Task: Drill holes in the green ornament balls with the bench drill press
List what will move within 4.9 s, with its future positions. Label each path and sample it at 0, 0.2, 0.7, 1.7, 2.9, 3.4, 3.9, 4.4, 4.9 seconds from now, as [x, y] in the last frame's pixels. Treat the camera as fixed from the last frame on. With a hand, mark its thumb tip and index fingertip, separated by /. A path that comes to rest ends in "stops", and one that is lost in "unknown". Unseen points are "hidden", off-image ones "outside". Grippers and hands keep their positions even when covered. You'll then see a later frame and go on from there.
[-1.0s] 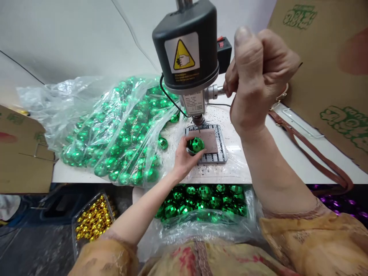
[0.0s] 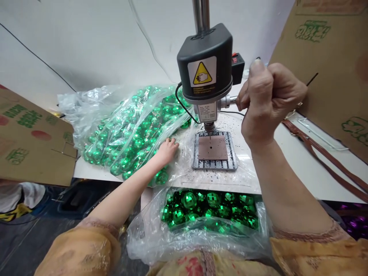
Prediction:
green faceted ornament ball: [172, 143] [183, 137] [206, 141] [211, 143] [211, 142] [208, 194] [201, 202] stops
left hand: [173, 150]/[178, 147] [187, 140]/[185, 132] [207, 141]/[203, 134] [216, 147]/[210, 136] [216, 147]/[209, 137] [214, 200]/[211, 184] [189, 161]/[195, 158] [188, 126]/[190, 120] [189, 124]/[188, 122]
right hand: [257, 62]/[248, 103] [260, 59]/[247, 104] [261, 61]/[248, 104] [254, 86]/[249, 119] [246, 104]/[251, 131] [259, 60]/[256, 96] [256, 59]/[251, 101] [256, 63]/[248, 104] [255, 63]/[247, 106]

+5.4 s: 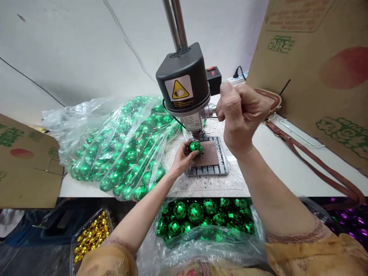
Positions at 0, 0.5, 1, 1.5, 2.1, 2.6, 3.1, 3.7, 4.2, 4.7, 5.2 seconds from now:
green faceted ornament ball: [195, 148] [202, 151] [202, 151] [202, 151] [202, 150] [198, 154] [245, 218] stops
green faceted ornament ball: hidden hidden hidden hidden hidden hidden hidden hidden [176, 135] [193, 152] [198, 149]
left hand: [199, 150]/[194, 142] [207, 155]/[201, 143] [207, 156]/[200, 144] [206, 157]/[199, 143] [206, 156]/[199, 144] [205, 159]/[198, 149] [223, 206]/[227, 197] [173, 139]/[175, 132] [180, 142]/[184, 138] [198, 156]/[195, 144] [200, 149]/[198, 141]
right hand: [224, 84]/[226, 119] [220, 83]/[229, 116] [225, 101]/[228, 129] [225, 113]/[233, 136] [223, 123]/[233, 141] [222, 82]/[227, 118] [223, 84]/[228, 117] [224, 90]/[224, 123] [224, 94]/[226, 125] stops

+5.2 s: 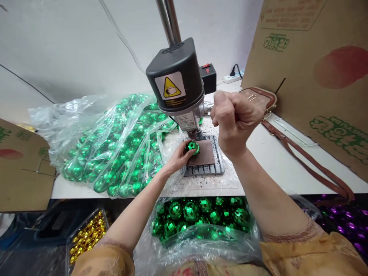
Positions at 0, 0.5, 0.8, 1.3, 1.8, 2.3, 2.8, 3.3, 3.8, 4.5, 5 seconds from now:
green faceted ornament ball: [193, 149] [194, 149] [197, 149] [197, 150] [197, 150] [196, 149] [194, 154] [221, 213] stops
green faceted ornament ball: hidden hidden hidden hidden hidden hidden hidden hidden [159, 160] [186, 150] [192, 146]
left hand: [196, 149]/[194, 140] [200, 152]/[194, 141] [202, 153]/[197, 142] [203, 153]/[196, 143] [203, 153]/[197, 143] [203, 153]/[196, 143] [203, 158]/[195, 149] [202, 187]/[206, 182] [161, 164]/[162, 158] [184, 143]/[185, 141] [197, 150]/[190, 140]
right hand: [217, 94]/[220, 126] [216, 90]/[220, 126] [213, 61]/[221, 104] [218, 97]/[222, 128] [219, 110]/[230, 134] [218, 122]/[229, 141] [214, 73]/[221, 112] [215, 79]/[223, 116] [219, 81]/[219, 118] [217, 86]/[218, 122] [217, 89]/[220, 124]

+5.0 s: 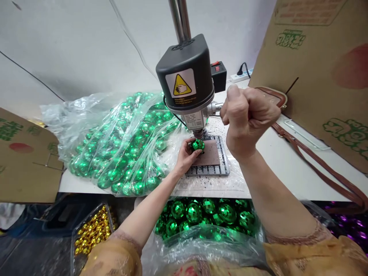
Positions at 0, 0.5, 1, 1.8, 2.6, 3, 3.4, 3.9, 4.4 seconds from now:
green faceted ornament ball: [197, 146] [199, 146] [201, 148] [203, 149] [203, 149] [203, 149] [202, 149] [200, 152] [210, 212]
left hand: [202, 149]/[195, 140] [203, 152]/[198, 140] [206, 152]/[198, 141] [207, 154]/[200, 144] [207, 154]/[200, 144] [207, 154]/[200, 144] [207, 154]/[200, 143] [207, 158]/[199, 150] [224, 242]/[229, 223]
right hand: [232, 86]/[231, 123] [233, 87]/[232, 123] [231, 86]/[231, 123] [231, 87]/[231, 124] [231, 110]/[239, 134] [227, 118]/[240, 140] [226, 125]/[238, 143] [231, 62]/[235, 107] [229, 63]/[237, 103]

